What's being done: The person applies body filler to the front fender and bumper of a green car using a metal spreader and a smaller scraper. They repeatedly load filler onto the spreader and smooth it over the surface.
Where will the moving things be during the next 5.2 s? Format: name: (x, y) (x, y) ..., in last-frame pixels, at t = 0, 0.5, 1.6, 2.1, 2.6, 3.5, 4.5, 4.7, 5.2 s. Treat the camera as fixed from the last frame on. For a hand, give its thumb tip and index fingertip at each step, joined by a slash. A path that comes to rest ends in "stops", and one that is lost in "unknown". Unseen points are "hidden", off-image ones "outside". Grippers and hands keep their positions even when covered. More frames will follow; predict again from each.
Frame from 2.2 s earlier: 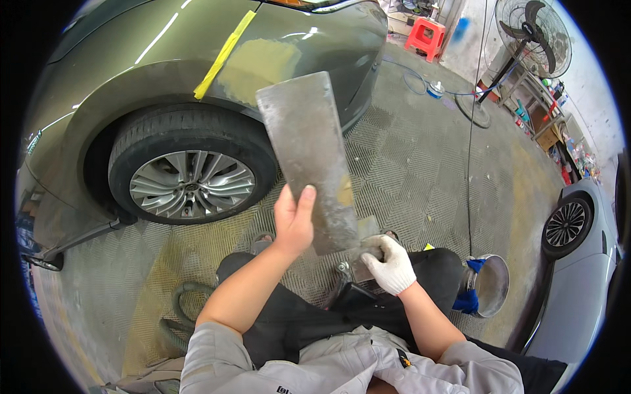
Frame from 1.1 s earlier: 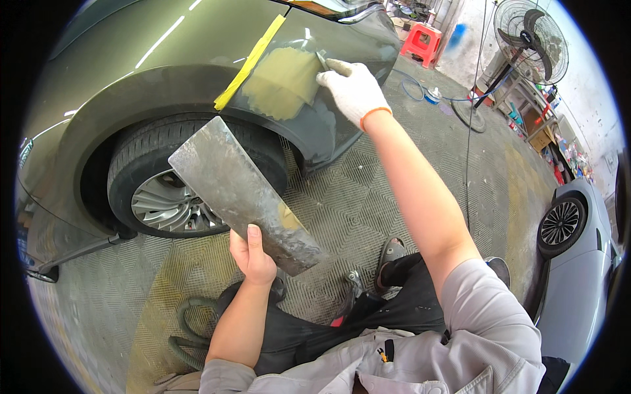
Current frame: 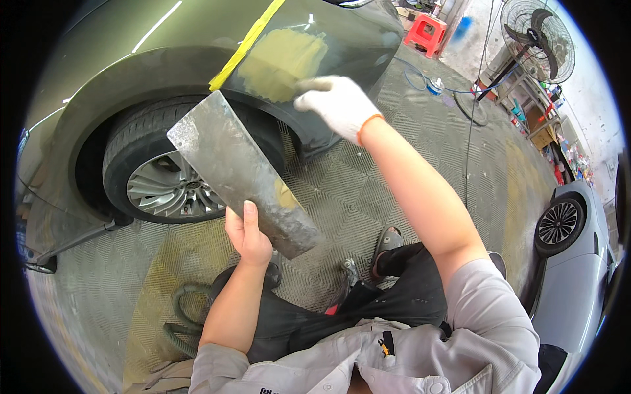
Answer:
large rectangular metal spreader: (243, 173) (245, 173) (331, 177) (363, 200) (344, 192) (334, 186) (357, 199) (354, 206) (355, 207)
small metal scraper: (301, 89) (325, 58) (376, 247) (416, 219) (381, 232) (388, 225) (398, 204) (372, 154) (327, 54)
left hand: (245, 205)/(247, 184) (250, 203)/(254, 185) (330, 188)/(332, 179) (359, 202)/(363, 197) (339, 198)/(343, 189) (330, 192)/(333, 182) (350, 215)/(344, 206) (346, 220)/(343, 216) (340, 224)/(338, 220)
right hand: (300, 104)/(301, 90) (321, 74)/(321, 64) (381, 241)/(386, 252) (430, 211)/(428, 201) (372, 252)/(379, 223) (380, 243)/(386, 217) (413, 207)/(388, 182) (380, 146)/(362, 129) (326, 57)/(331, 47)

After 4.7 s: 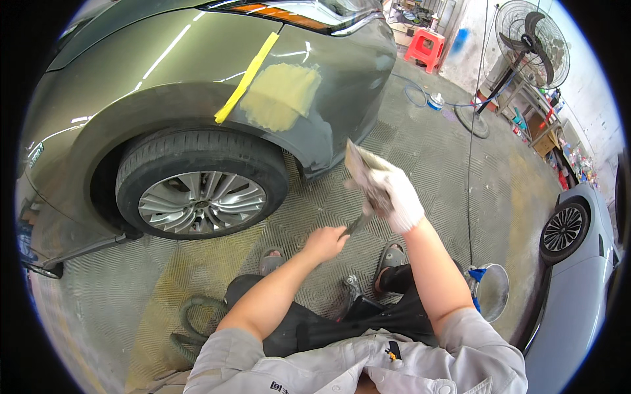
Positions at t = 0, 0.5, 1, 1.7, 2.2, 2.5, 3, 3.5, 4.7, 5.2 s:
large rectangular metal spreader: (355, 225) (355, 225) (352, 227) (357, 228) (353, 232) (363, 227) (361, 231) (365, 228) stops
small metal scraper: (365, 177) (323, 83) (320, 75) (308, 92) (294, 119) (321, 77) (304, 120) (328, 79) (335, 87) (333, 94)
left hand: (347, 238)/(344, 234) (341, 242)/(339, 239) (338, 245)/(334, 243) (342, 245)/(338, 243) (344, 244)/(339, 242) (347, 244)/(344, 242) (349, 244)/(344, 241) (349, 245)/(346, 240) (354, 245)/(351, 242) (354, 245)/(352, 240)
right hand: (370, 170)/(356, 153) (321, 87)/(327, 75) (317, 79)/(323, 74) (302, 104)/(312, 86) (289, 135)/(296, 109) (321, 86)/(326, 74) (303, 134)/(308, 110) (327, 87)/(334, 73) (336, 97)/(339, 85) (334, 104)/(333, 93)

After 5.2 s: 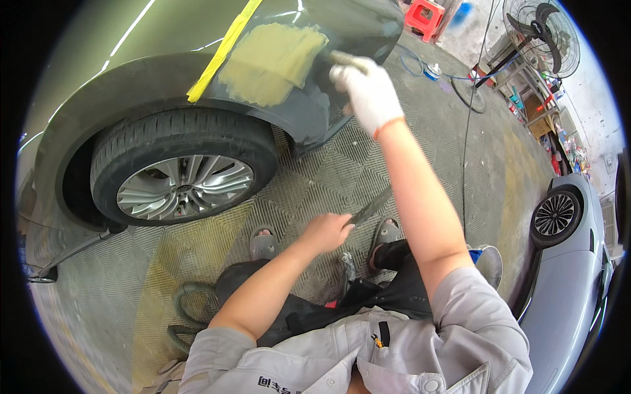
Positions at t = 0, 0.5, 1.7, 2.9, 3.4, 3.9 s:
large rectangular metal spreader: (368, 209) (367, 213) (366, 213) (351, 225) hidden hidden
small metal scraper: (333, 61) (290, 103) (297, 88) (302, 105) (302, 100) (280, 118)
right hand: (335, 73)/(333, 60) (295, 117)/(293, 99) (297, 100)/(301, 82) (298, 121)/(305, 103) (294, 113)/(303, 98) (269, 134)/(286, 95)

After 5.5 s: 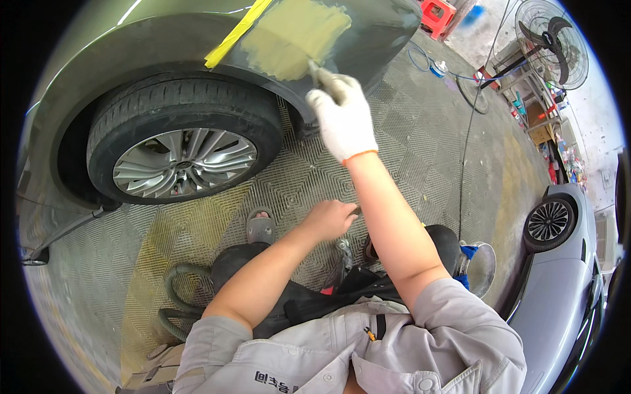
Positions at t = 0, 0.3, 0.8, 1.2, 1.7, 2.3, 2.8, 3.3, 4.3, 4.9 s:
large rectangular metal spreader: (357, 210) (355, 210) (372, 201) (371, 202) (364, 203) (369, 199) (369, 199) (347, 177) (302, 164) (341, 212)
small metal scraper: (317, 77) (300, 88) (348, 38) (322, 41) (284, 41) (347, 27) (326, 67) (424, 154) (346, 211) (317, 87)
left hand: (355, 215)/(351, 213) (354, 216)/(353, 211) (352, 217)/(350, 211) (354, 216)/(349, 213) (352, 214)/(347, 211) (350, 216)/(347, 210) (353, 214)/(348, 210) (343, 191)/(333, 187) (301, 170)/(303, 166) (341, 217)/(338, 213)
right hand: (307, 97)/(313, 76) (303, 102)/(304, 77) (345, 52)/(345, 34) (319, 55)/(324, 39) (287, 51)/(294, 37) (345, 34)/(345, 27) (331, 77)/(330, 61) (418, 159)/(416, 126) (357, 231)/(346, 204) (314, 98)/(316, 81)

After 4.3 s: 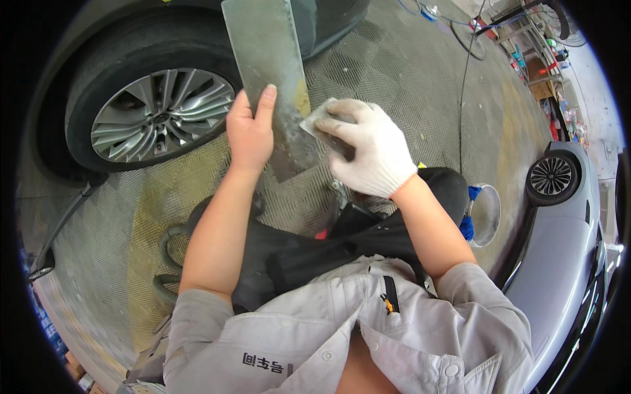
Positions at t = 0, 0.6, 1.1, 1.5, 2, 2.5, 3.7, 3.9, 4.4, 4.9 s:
large rectangular metal spreader: (273, 84) (328, 143) (328, 142) (328, 141) (328, 140) (326, 139) (330, 134) (326, 134) (321, 104) (341, 101)
small metal scraper: (325, 128) (284, 7) (264, 9) (267, 9) outside (271, 2) (278, 0) (267, 20) (394, 143) (400, 169)
left hand: (272, 88)/(275, 87) (327, 148)/(324, 144) (319, 150)/(317, 147) (321, 149)/(316, 148) (323, 150)/(321, 144) (325, 147)/(318, 147) (323, 147)/(316, 146) (321, 144)/(313, 143) (315, 104)/(320, 101) (332, 98)/(331, 91)
right hand: (341, 151)/(324, 119) (280, 14)/(284, 4) (253, 18)/outside (260, 16)/outside (279, 6)/outside (267, 15)/outside (275, 13)/outside (271, 30)/(272, 11) (386, 166)/(388, 124) (403, 181)/(395, 153)

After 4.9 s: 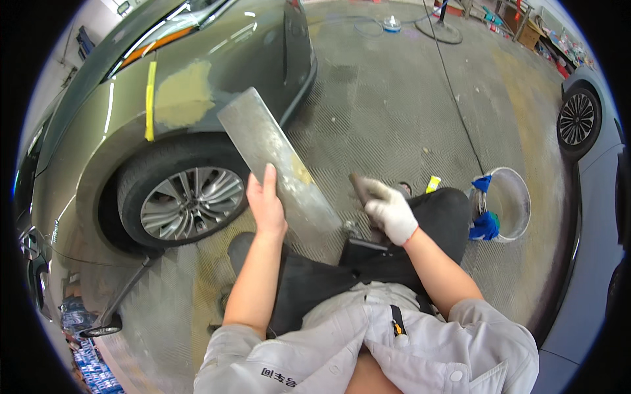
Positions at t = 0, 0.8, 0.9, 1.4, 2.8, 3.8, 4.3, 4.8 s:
large rectangular metal spreader: (278, 163) (320, 172) (305, 185) (281, 185) (273, 180) (272, 181) (284, 179) (267, 190)
small metal scraper: (363, 195) (357, 171) (357, 166) (332, 199) (333, 185) (320, 201) (325, 183) (324, 211)
left hand: (266, 165)/(271, 158) (317, 189)/(315, 180) (303, 185)/(305, 179) (274, 183)/(277, 177) (266, 180)/(271, 175) (266, 179)/(268, 175) (279, 182)/(280, 178) (262, 184)/(264, 179)
right hand: (365, 205)/(356, 182) (360, 158)/(361, 162) (354, 159)/(356, 153) (341, 201)/(340, 193) (341, 188)/(339, 179) (321, 202)/(325, 198) (322, 169)/(322, 174) (327, 207)/(327, 205)

